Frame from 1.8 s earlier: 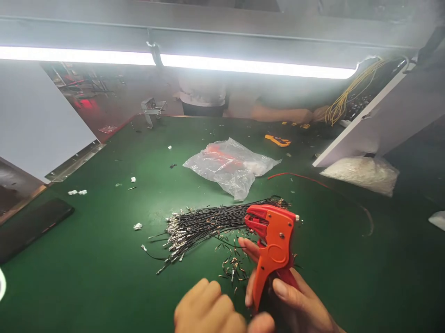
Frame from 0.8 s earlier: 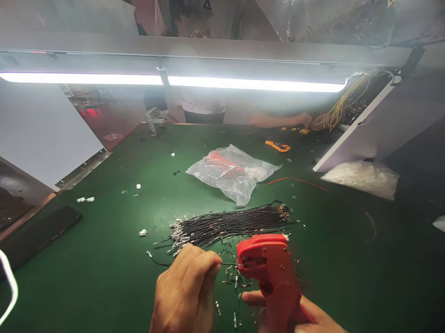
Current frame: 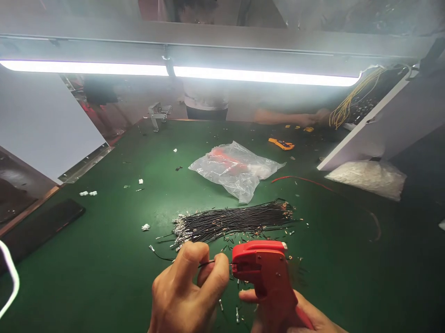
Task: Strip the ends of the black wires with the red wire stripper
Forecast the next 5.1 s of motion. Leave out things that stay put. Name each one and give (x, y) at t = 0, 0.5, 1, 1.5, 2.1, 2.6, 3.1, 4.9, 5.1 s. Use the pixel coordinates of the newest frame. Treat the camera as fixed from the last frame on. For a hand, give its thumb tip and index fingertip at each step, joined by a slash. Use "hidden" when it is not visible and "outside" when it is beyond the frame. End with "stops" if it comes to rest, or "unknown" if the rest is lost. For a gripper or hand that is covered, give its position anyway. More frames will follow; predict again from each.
red wire stripper: (275, 276) (271, 280) (272, 279) (273, 271) (308, 244) (281, 239) (249, 274) (249, 267) (249, 267)
single black wire: (207, 263) (213, 265) (212, 265) (206, 266) (224, 252) hidden hidden (258, 281) hidden
left hand: (204, 259)/(225, 263) (210, 261)/(219, 272) (204, 263)/(226, 269) (205, 265)/(223, 265) (209, 256)/(224, 255) (222, 257)/(230, 254) (230, 268)/(240, 266) (249, 285)/(254, 305) (238, 273)/(246, 273)

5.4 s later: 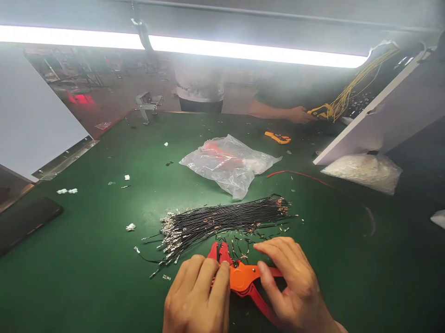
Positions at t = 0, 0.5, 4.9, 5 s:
red wire stripper: (241, 277) (238, 280) (269, 283) (267, 281)
left hand: (219, 272)/(228, 268) (201, 262)/(209, 248) (225, 268)/(225, 271) (223, 268)/(222, 273)
right hand: (267, 263)/(255, 255) (259, 293)/(256, 265) outside/(233, 300) outside/(233, 298)

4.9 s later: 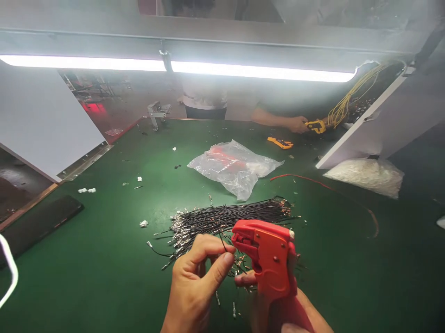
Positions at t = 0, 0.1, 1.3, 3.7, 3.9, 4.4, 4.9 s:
single black wire: (222, 240) (222, 240) (189, 226) (213, 228) (210, 234) (214, 237) (210, 235)
left hand: (234, 252)/(233, 256) (231, 252)/(231, 257) (218, 227)/(211, 222) (220, 223)/(216, 231) (226, 226)/(226, 234) (236, 229)/(235, 252) (234, 226)/(229, 248)

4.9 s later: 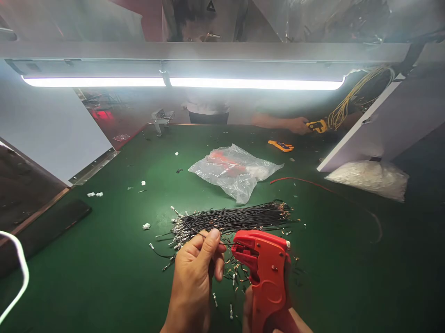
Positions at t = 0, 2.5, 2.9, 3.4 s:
red wire stripper: hidden hidden (290, 247) (296, 237)
single black wire: (205, 237) (212, 240) (217, 241) (227, 244)
left hand: (226, 228)/(224, 250) (222, 229)/(223, 254) (233, 234)/(232, 254) (250, 243)/(251, 265)

